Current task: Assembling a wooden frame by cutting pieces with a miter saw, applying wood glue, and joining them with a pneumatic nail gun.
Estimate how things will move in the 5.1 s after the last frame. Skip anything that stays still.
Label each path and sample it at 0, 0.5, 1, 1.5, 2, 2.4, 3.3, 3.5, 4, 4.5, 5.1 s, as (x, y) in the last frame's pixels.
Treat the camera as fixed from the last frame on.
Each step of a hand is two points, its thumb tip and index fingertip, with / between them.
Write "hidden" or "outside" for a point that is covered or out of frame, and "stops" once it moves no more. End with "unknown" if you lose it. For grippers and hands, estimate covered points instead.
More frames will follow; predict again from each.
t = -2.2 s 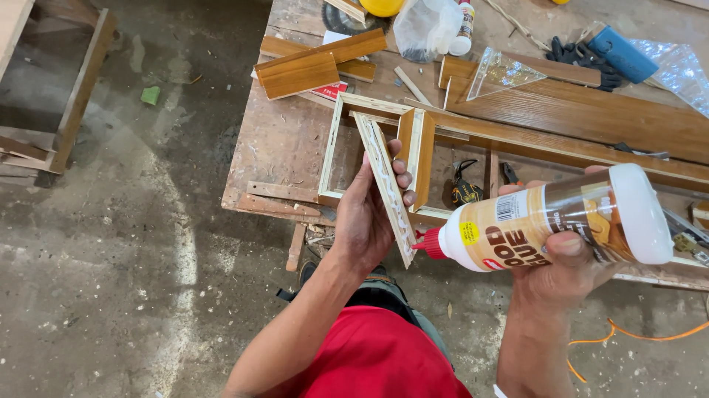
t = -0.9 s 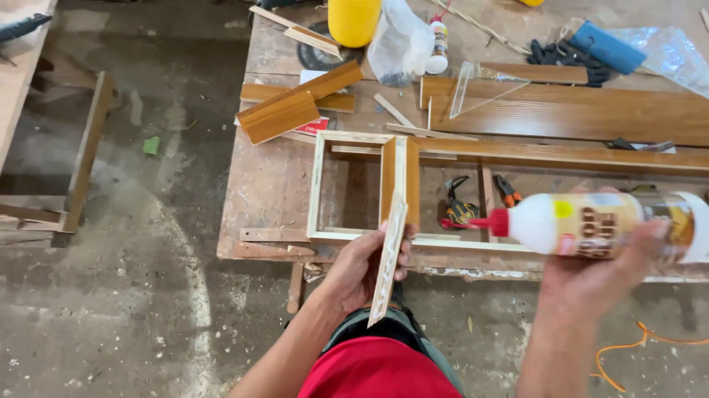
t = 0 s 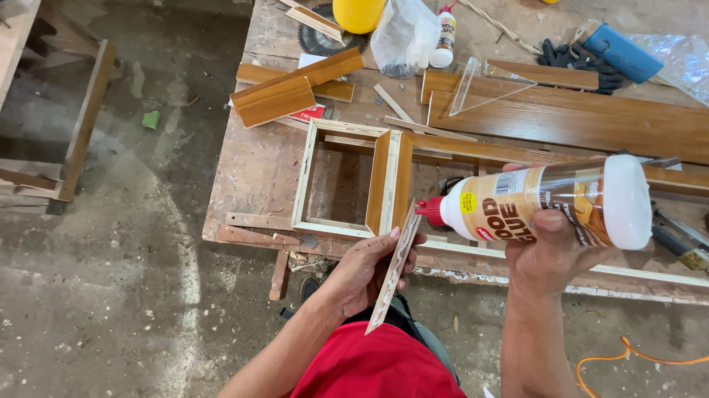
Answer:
large wood glue bottle with red cap: (537, 205) (535, 217) (545, 215) (526, 226) (576, 220) (564, 227) (580, 216) stops
short mitered wood trim piece: (394, 266) (391, 271) (390, 272) (387, 271) (384, 263) (362, 229) (348, 220) (343, 224) stops
left hand: (394, 228)/(422, 239) (392, 233)/(420, 245) (389, 234)/(419, 246) (387, 233)/(419, 243) (387, 228)/(417, 237) (356, 208)/(370, 205) (354, 214)/(357, 213) (348, 217)/(351, 217) stops
right hand: (541, 205)/(598, 168) (534, 220)/(588, 181) (548, 220)/(605, 179) (524, 230)/(573, 190) (626, 223)/(601, 204) (583, 218)/(567, 209) (584, 245)/(548, 235) (558, 259)/(530, 239) (531, 247)/(511, 235) (511, 246)/(493, 237) (479, 233)/(464, 228)

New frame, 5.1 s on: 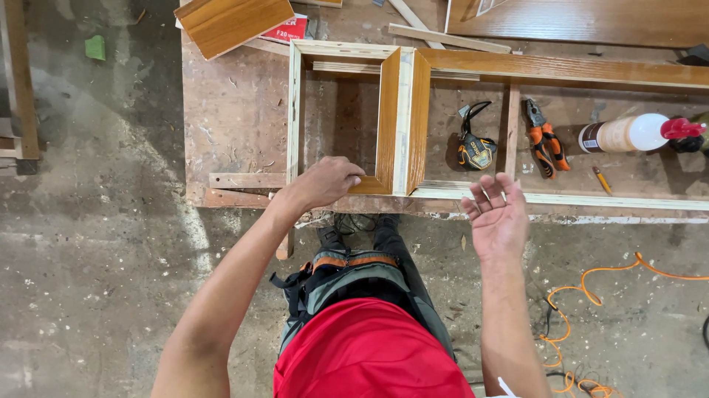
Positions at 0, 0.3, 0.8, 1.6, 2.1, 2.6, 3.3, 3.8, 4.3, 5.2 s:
left hand: (358, 178)/(362, 174) (358, 178)/(363, 176) (355, 184)/(362, 175) (368, 194)/(360, 171) (368, 196)/(364, 174) (368, 196)/(362, 174) (367, 197)/(361, 173) (365, 197)/(357, 174) (363, 195)/(354, 172) (357, 187)/(350, 170)
right hand: (520, 185)/(501, 178) (441, 179)/(440, 173) (384, 182)/(394, 183) (387, 180)/(396, 181) (387, 180)/(396, 180) (382, 183)/(394, 183) (381, 192)/(394, 187) (383, 189)/(395, 184) stops

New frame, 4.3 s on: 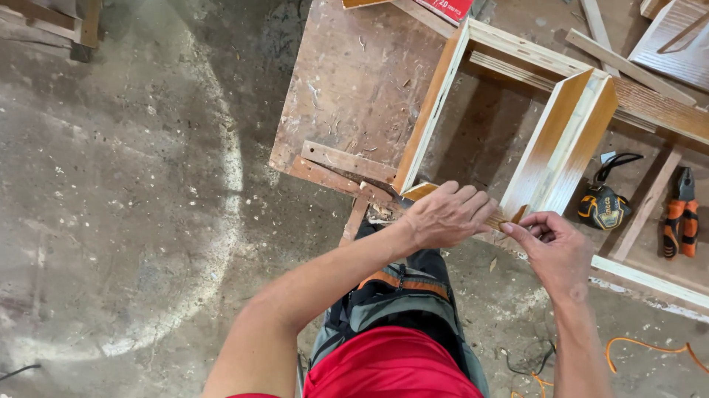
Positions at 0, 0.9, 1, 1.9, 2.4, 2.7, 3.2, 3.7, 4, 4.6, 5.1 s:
short mitered wood trim piece: (459, 208) (457, 205) (457, 208) (472, 203) (483, 211) (479, 210) stops
left hand: (487, 232)/(486, 203) (484, 220)/(481, 197) (482, 220)/(479, 199) (500, 227)/(504, 198) (508, 229)/(512, 201) (503, 228)/(512, 202) (506, 233)/(511, 203) (506, 232)/(508, 201) (504, 230)/(508, 200) (509, 231)/(511, 199) (488, 223)/(527, 219)
right hand: (506, 227)/(520, 224) (508, 227)/(520, 223) (510, 225)/(522, 223) (641, 252)/(631, 253) outside (691, 249)/(702, 243) (660, 231)/(691, 227) (672, 244)/outside (677, 240)/(707, 234) (518, 255)/(524, 233) (520, 263)/(523, 231)

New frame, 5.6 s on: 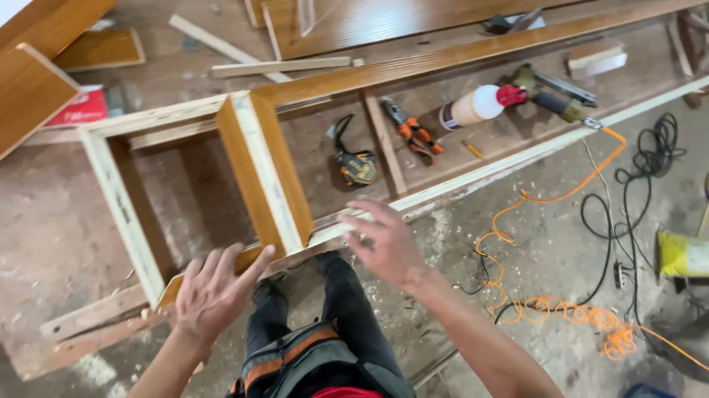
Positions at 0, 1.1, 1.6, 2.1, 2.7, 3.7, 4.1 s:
short mitered wood trim piece: (218, 273) (233, 262) (217, 270) stops
orange and black pliers: (410, 129) (412, 123) (403, 127) (432, 127) (321, 243) (313, 255) (362, 194)
left hand: (244, 274)/(270, 245) (257, 267)/(280, 239) (239, 279)/(263, 247) (268, 269)/(294, 251) (259, 269)/(265, 246) stops
right hand: (343, 241)/(338, 223) (422, 147)/(428, 118) (411, 147)/(420, 126) (425, 127)/(426, 118) (298, 255)/(295, 237) (287, 265)/(287, 244) (335, 201)/(334, 186)

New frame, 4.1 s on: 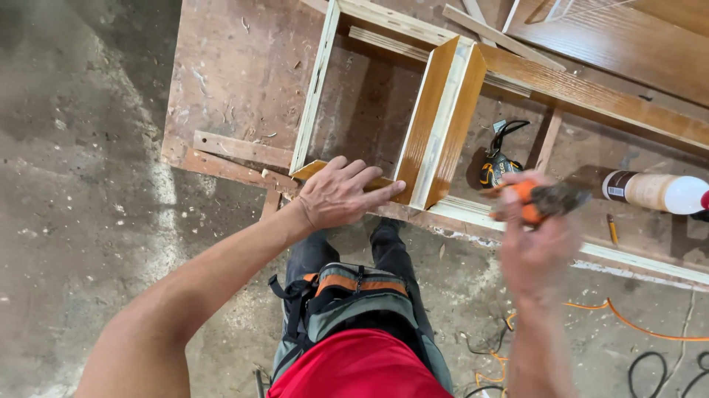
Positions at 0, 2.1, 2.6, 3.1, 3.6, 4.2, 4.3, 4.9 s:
short mitered wood trim piece: (349, 181) (357, 183) (349, 193) (360, 198) stops
orange and black pliers: (536, 201) (556, 192) (556, 192) (556, 192) (556, 192) hidden hidden hidden
olive-green pneumatic nail gun: hidden (577, 370) (390, 313) (378, 287) stops
left hand: (379, 201)/(407, 184) (375, 200)/(410, 196) (368, 202)/(403, 205) (378, 210)/(409, 208) (378, 215)/(405, 209) (364, 202)/(403, 207) stops
right hand: (508, 191)/(515, 177) outside (359, 302)/(378, 294) (350, 273)/(356, 253) (352, 258)/(355, 241) (345, 254)/(350, 236) stops

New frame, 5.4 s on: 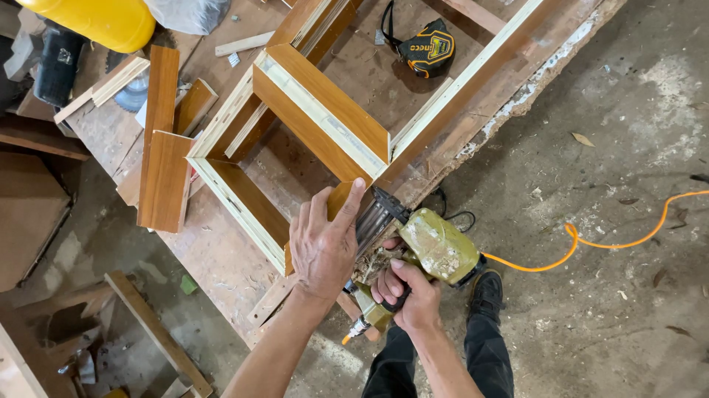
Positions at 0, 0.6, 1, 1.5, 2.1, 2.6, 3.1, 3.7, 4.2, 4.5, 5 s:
short mitered wood trim piece: (327, 221) (328, 221) (328, 220) (328, 224) (330, 217) (331, 217) (329, 226) (321, 235) stops
olive-green pneumatic nail gun: (412, 254) (412, 254) (411, 256) (411, 259) (411, 274) (407, 267) (406, 268) (494, 328) outside outside outside
left hand: (347, 217)/(363, 178) (348, 216)/(363, 179) (347, 218)/(362, 179) (349, 218)/(363, 181) (342, 207)/(336, 187) (344, 207)/(341, 189) (347, 207)/(342, 193) outside/(400, 353) outside outside outside
right hand: (397, 263)/(387, 245) (396, 255)/(384, 247) (398, 255)/(383, 242) (401, 257)/(385, 248) (410, 275)/(392, 262) (408, 267)/(390, 254) (415, 269)/(392, 251) (531, 312)/(486, 285) outside/(568, 365) outside/(616, 394) outside/(633, 367)

